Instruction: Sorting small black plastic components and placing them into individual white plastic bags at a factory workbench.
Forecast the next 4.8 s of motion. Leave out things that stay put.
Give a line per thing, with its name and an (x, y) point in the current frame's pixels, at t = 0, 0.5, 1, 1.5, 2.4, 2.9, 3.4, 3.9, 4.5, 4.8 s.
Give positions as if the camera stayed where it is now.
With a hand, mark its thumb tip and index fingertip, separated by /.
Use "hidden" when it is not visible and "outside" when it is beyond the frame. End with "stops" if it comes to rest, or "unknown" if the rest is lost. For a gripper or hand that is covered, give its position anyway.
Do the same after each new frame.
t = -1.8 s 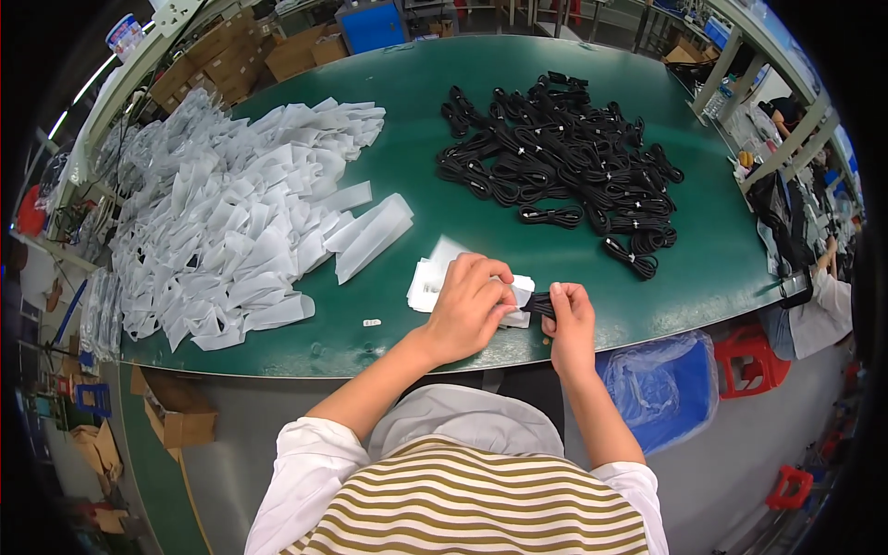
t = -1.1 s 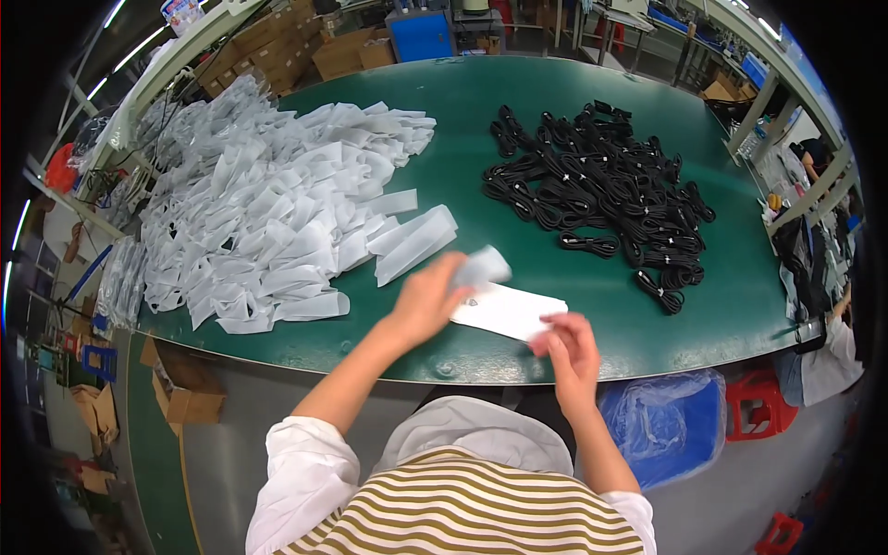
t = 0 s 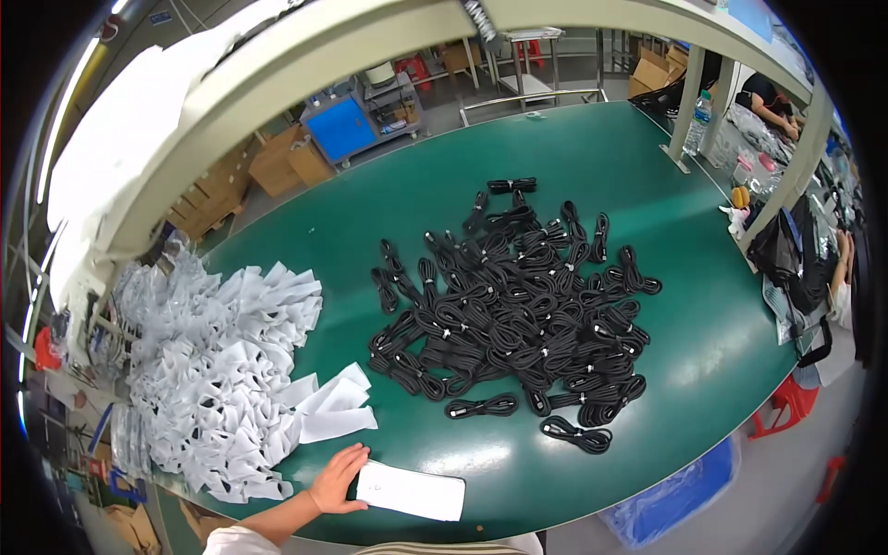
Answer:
coiled black cable: (576, 434) (576, 434) (572, 437) (576, 413) (469, 502) (393, 493) hidden hidden hidden hidden
white plastic bag: hidden hidden (419, 491) (410, 478) (395, 487) (389, 489) (360, 442) (345, 405) (334, 410) (334, 410)
coiled black cable: hidden hidden hidden hidden hidden hidden hidden (406, 359) (464, 432) (490, 480)
left hand: (371, 506)/(366, 456) (385, 511)/(373, 456) (411, 503)/(404, 479) (450, 481)/(447, 480) (443, 503)/(437, 503) (391, 485)/(390, 483) (375, 459)/(361, 430) (372, 426)/(356, 385) (451, 500)/(447, 485) (458, 494)/(452, 491)
right hand: (540, 475)/(540, 477) (561, 514)/(565, 514) (595, 452)/(594, 440) (590, 415)/(591, 405) (473, 490)/(472, 483) (414, 499)/(413, 483) (362, 410)/(353, 397) (402, 377)/(398, 366) (469, 440)/(466, 418) (502, 491)/(491, 468)

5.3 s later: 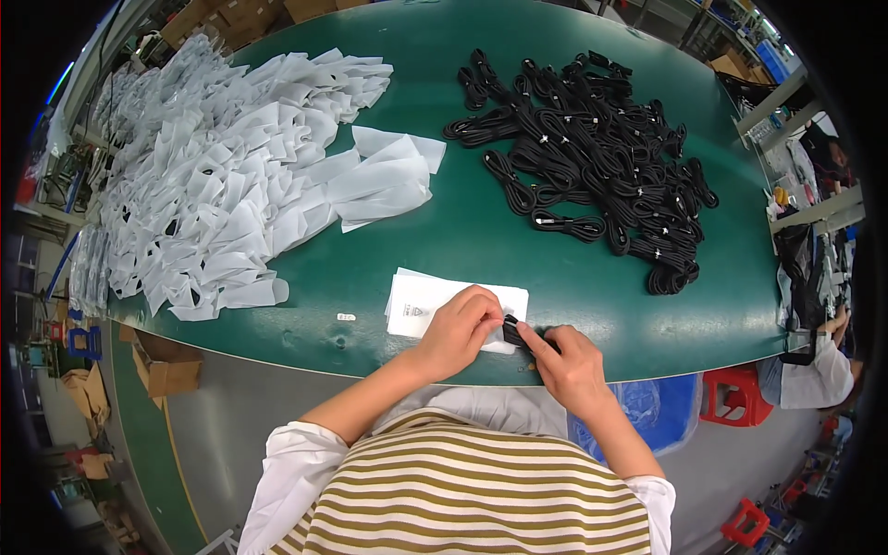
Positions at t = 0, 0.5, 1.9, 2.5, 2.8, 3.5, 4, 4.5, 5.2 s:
white plastic bag: (451, 311) (464, 311) (385, 241) stops
coiled black cable: (568, 226) (568, 226) (540, 352) (436, 269) hidden hidden hidden hidden hidden
white plastic bag: hidden hidden (464, 315) (437, 270) (373, 190) (383, 215) stops
coiled black cable: (508, 182) (508, 182) (508, 182) (508, 182) (508, 173) (546, 316) (542, 354) (500, 314) hidden
white plastic bag: hidden hidden hidden hidden (457, 314) (453, 312) (460, 321) (464, 322) (401, 287)
left hand: (496, 320)/(495, 317) (489, 312)/(486, 308) (504, 336)/(505, 333) (420, 253)/(419, 253) (357, 177)/(360, 173) (503, 331)/(500, 328) (499, 338)/(497, 333) (483, 316)/(473, 313) (412, 289)/(412, 277)
right hand: (541, 350)/(526, 323) (513, 328)/(510, 306) (547, 347)/(541, 327) (503, 282)/(495, 261) (520, 192)/(522, 174) (560, 333)/(562, 311) (539, 361)/(538, 338) (497, 329)/(503, 306) (423, 258)/(422, 250)

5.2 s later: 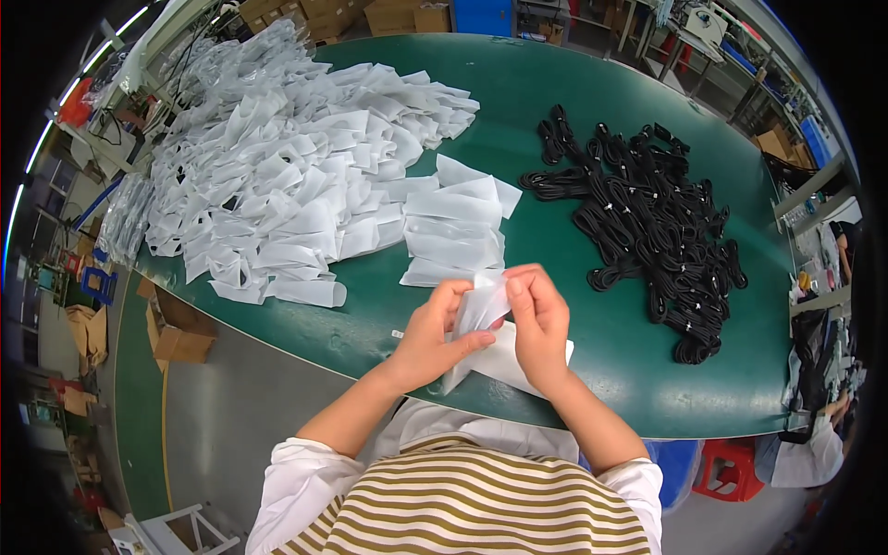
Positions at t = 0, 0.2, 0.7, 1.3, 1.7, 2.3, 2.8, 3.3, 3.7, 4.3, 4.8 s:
white plastic bag: (475, 316) (463, 288) (466, 226) (471, 235) (471, 235) (471, 235) (471, 235) (471, 235) (471, 235) hidden hidden
coiled black cable: (615, 272) (615, 272) (627, 279) (601, 318) (601, 354) (590, 378) (575, 402) (577, 361) hidden hidden hidden
white plastic bag: hidden hidden (514, 357) (514, 357) (498, 359) (501, 355) (526, 343) (560, 360) (493, 265) (481, 259) (481, 259)
coiled black cable: hidden hidden hidden hidden hidden hidden hidden hidden hidden (652, 298) (635, 312)
left hand: (478, 320)/(479, 309) (458, 308)/(472, 281) (484, 264)/(510, 231) (503, 380)/(521, 332) (539, 392)/(543, 378) (534, 372)/(536, 369) (543, 389)/(549, 387) (567, 350)/(563, 339) (484, 282)/(491, 252) (535, 375)/(537, 372) (534, 363)/(533, 361)
right hand: (495, 294)/(494, 287) (501, 262)/(502, 254) (604, 290)/(618, 282) (604, 338)/(613, 310) (598, 366)/(605, 338) (590, 398)/(599, 372) (562, 404)/(564, 388) (557, 368)/(565, 358) (667, 319)/(673, 308) (646, 295)/(661, 302) (641, 324)/(649, 326)

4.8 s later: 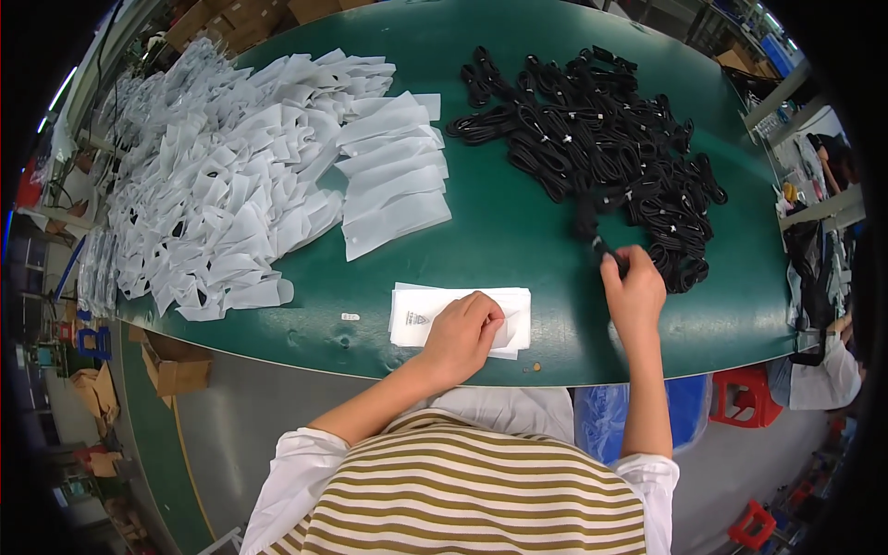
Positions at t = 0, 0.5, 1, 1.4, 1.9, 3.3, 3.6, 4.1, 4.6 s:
coiled black cable: (601, 246) (544, 336) (517, 328) hidden hidden hidden hidden hidden hidden
white plastic bag: (458, 318) (456, 320) (464, 309) (388, 182) (385, 198) hidden hidden hidden hidden
coiled black cable: hidden (567, 209) (567, 209) (576, 206) (560, 287) hidden hidden hidden hidden
white plastic bag: hidden hidden hidden (459, 324) (457, 316) (389, 178) (378, 186) stops
coiled black cable: hidden (638, 265) (638, 265) (638, 265) (638, 265) (648, 273) (591, 308) (528, 338) (535, 336)
left hand: (496, 321)/(493, 319) (496, 319)/(496, 316) (488, 315)/(488, 310) (366, 175)/(369, 173) (506, 341)/(509, 330) (401, 182)/(391, 170) (506, 330)/(506, 320) (498, 322)/(496, 318) (501, 333)/(502, 328)
right hand: (610, 258)/(620, 259) (574, 342)/(570, 343) (515, 339)/(511, 313) (565, 223)/(567, 201) (562, 303)/(568, 278) (632, 283)/(636, 269) (591, 322)/(600, 295) (544, 352)/(539, 326) (533, 343)/(527, 321)

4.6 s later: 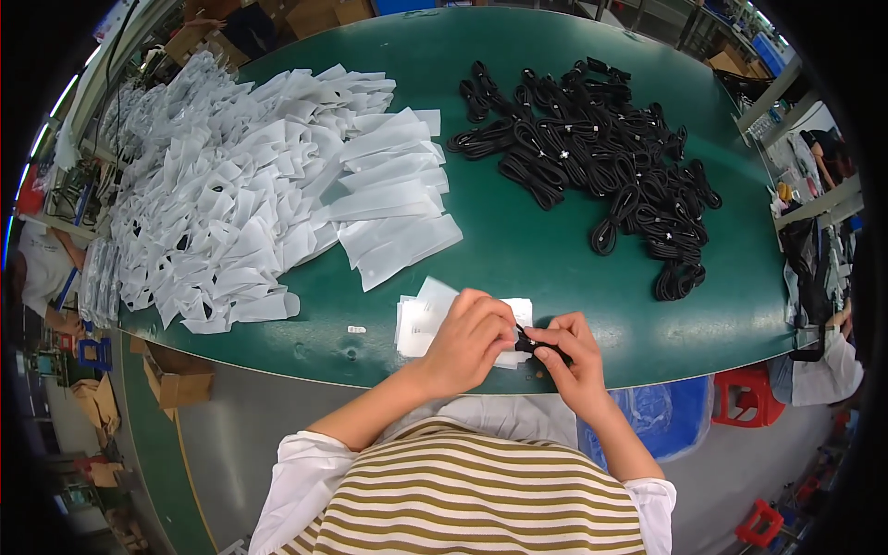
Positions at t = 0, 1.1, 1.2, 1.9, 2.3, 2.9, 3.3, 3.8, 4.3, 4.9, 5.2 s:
white plastic bag: (461, 314) (381, 213) (387, 238) (394, 207) (394, 207) (394, 207) (394, 207) hidden hidden hidden hidden
coiled black cable: hidden hidden (541, 182) (569, 264) (554, 337) (539, 355) hidden hidden hidden hidden hidden
white plastic bag: hidden (466, 330) (466, 330) (466, 330) (462, 330) (466, 315) (491, 311) (402, 222) (391, 239) stops
coiled black cable: (613, 221) (613, 221) (613, 221) (613, 221) (613, 221) (613, 221) (613, 221) (617, 223) (553, 333) (541, 358) (525, 354)
white plastic bag: hidden hidden hidden hidden hidden hidden hidden (468, 329) (463, 330) (457, 317) (449, 297)
left hand: (505, 342)/(506, 337) (400, 221)/(394, 217) (425, 237)/(419, 220) (470, 265)/(464, 228) (509, 343)/(507, 335) (513, 348)/(515, 346) (489, 288)/(491, 291) (436, 231)/(427, 222) (506, 341)/(504, 333) (506, 339)/(503, 336) (491, 325)/(487, 322)
right hand: (536, 352)/(530, 331) (526, 213)/(527, 193) (541, 203)/(539, 179) (572, 273)/(574, 259) (569, 347)/(566, 332) (537, 350)/(538, 341) (504, 333)/(504, 311) (609, 238)/(620, 219) (565, 345)/(566, 319) (546, 345)/(541, 360) (531, 372)/(536, 357)

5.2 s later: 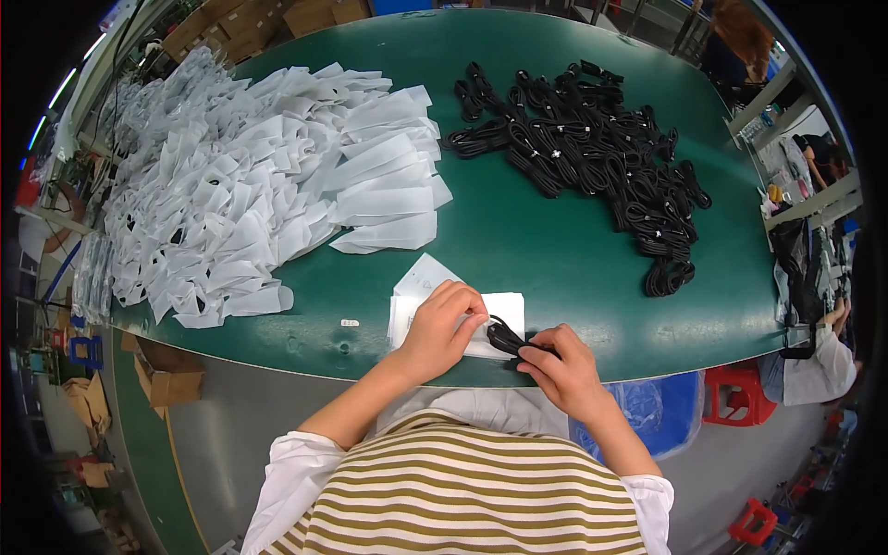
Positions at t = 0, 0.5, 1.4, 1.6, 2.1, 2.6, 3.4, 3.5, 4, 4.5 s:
coiled black cable: (518, 344) (600, 337) (528, 358) (528, 358) (523, 323) hidden hidden hidden hidden hidden
white plastic bag: (441, 291) (432, 311) (447, 314) (445, 309) (484, 332) (478, 304) (389, 264) stops
coiled black cable: hidden hidden hidden hidden (668, 278) (668, 278) (648, 296) (615, 314) (539, 349) (526, 354)
coiled black cable: hidden hidden hidden hidden hidden hidden (631, 280) (581, 291) (552, 287) (552, 287)
left hand: (483, 319)/(480, 315) (478, 318)/(478, 316) (489, 331)/(490, 328) (490, 340)/(492, 336) (491, 325)/(487, 321) (458, 318)/(467, 286) (506, 342)/(507, 332) (504, 340)/(502, 333) (495, 330)/(496, 326) (498, 344)/(498, 340)
right hand: (523, 365)/(528, 350) (569, 349)/(591, 313) (520, 357)/(509, 339) (520, 367)/(513, 341) (518, 342)/(529, 318) (542, 298)/(551, 283) (648, 319)/(657, 308) (623, 334)/(633, 314) (560, 356)/(551, 342) (531, 357)/(523, 345)

